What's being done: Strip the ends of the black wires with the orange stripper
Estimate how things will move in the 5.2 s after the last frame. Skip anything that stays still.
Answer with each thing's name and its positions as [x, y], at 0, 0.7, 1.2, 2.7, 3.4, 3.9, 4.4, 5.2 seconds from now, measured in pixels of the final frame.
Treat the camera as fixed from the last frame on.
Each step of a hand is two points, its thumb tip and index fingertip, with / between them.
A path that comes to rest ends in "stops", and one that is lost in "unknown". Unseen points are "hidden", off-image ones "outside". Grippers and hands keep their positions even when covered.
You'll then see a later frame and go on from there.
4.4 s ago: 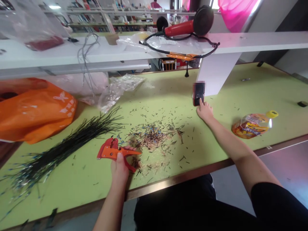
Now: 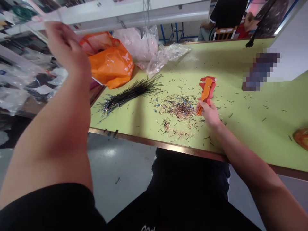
orange wire stripper: [207, 92] [207, 95] [211, 94] [205, 96] [204, 97] [205, 96] [206, 95] [201, 97]
single black wire: hidden [177, 91] [178, 96] [174, 97] [174, 97] [174, 96] [175, 96] [188, 89]
left hand: [63, 28]/[70, 25] [163, 96]/[167, 94] [165, 102]/[169, 102] [162, 102]/[168, 100] [161, 103]/[167, 99] [161, 102]/[166, 99] [163, 101]/[167, 100] [185, 91]/[188, 89]
right hand: [197, 100]/[199, 101] [212, 99]/[200, 106] [215, 99]/[202, 105] [207, 102]/[202, 110] [207, 103]/[202, 112] [206, 102]/[202, 110] [203, 100]/[203, 109] [206, 100]/[200, 112]

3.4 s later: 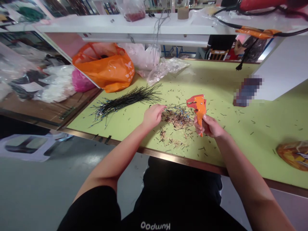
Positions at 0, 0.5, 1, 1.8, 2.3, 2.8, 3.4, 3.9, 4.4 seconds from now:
single black wire: [172, 107] [172, 106] [173, 106] [185, 101] [181, 103] stops
left hand: [159, 111]/[165, 109] [159, 111]/[164, 109] [161, 110]/[165, 109] [183, 103]/[186, 101] [178, 105]/[180, 105] [179, 106]/[182, 107] [179, 106]/[183, 107] [180, 107]/[183, 108] [177, 106]/[181, 108]
right hand: [202, 115]/[198, 123] [202, 115]/[198, 122] [200, 113]/[199, 121] [202, 113]/[196, 123] [204, 113]/[194, 123] [206, 112]/[192, 121] [200, 114]/[192, 122] [195, 114]/[195, 124] [191, 117]/[193, 127]

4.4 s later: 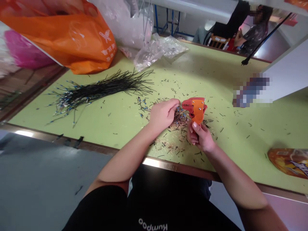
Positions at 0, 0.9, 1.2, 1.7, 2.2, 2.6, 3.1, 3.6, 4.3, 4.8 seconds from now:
orange wire stripper: [198, 113] [208, 111] [206, 111] [207, 109] [233, 103] [214, 109] [222, 109] [211, 111] stops
single black wire: [180, 103] [186, 105] [184, 103] [182, 102] [175, 100] [180, 99] [183, 103] [186, 109] [191, 113] [192, 116]
left hand: [175, 105]/[180, 107] [182, 107]/[181, 113] [179, 106]/[179, 110] [179, 104]/[177, 110] [170, 96]/[170, 100] [174, 101]/[175, 104] [177, 106]/[179, 107] [180, 111]/[184, 111] [184, 116]/[189, 117] [184, 118]/[189, 120]
right hand: [194, 123]/[193, 133] [209, 121]/[192, 123] [207, 117]/[195, 125] [202, 115]/[198, 128] [238, 106]/[218, 111] [224, 115]/[200, 118] [224, 119]/[200, 115] [215, 120]/[194, 117] [212, 118]/[194, 121] [212, 117]/[197, 121]

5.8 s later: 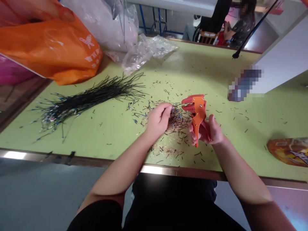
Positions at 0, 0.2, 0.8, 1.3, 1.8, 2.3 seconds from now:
right hand: [214, 114]/[191, 131] [212, 115]/[189, 132] [200, 116]/[195, 132] [204, 116]/[187, 132] [212, 115]/[186, 131] [210, 116]/[186, 132]

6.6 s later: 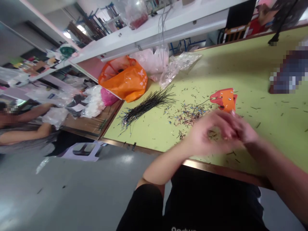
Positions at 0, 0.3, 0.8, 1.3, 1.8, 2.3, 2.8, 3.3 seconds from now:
orange wire stripper: [227, 104] [225, 108] [228, 107] [230, 104] [220, 110] [222, 110] [224, 109] [225, 108]
single black wire: [201, 105] [202, 102] [199, 102] [203, 109] [208, 112] [210, 114] stops
left hand: [233, 137]/[220, 134] [196, 99]/[199, 97] [186, 100]/[189, 107] [199, 109]/[202, 112] [204, 114]/[207, 116] [205, 116]/[208, 119] [206, 117]/[208, 121] [207, 118]/[209, 122]
right hand: [230, 108]/[225, 126] [228, 111]/[223, 127] [249, 106]/[233, 125] [231, 111]/[216, 118] [224, 117]/[211, 124] [225, 117]/[211, 123] [227, 118]/[210, 122] [225, 117]/[214, 125]

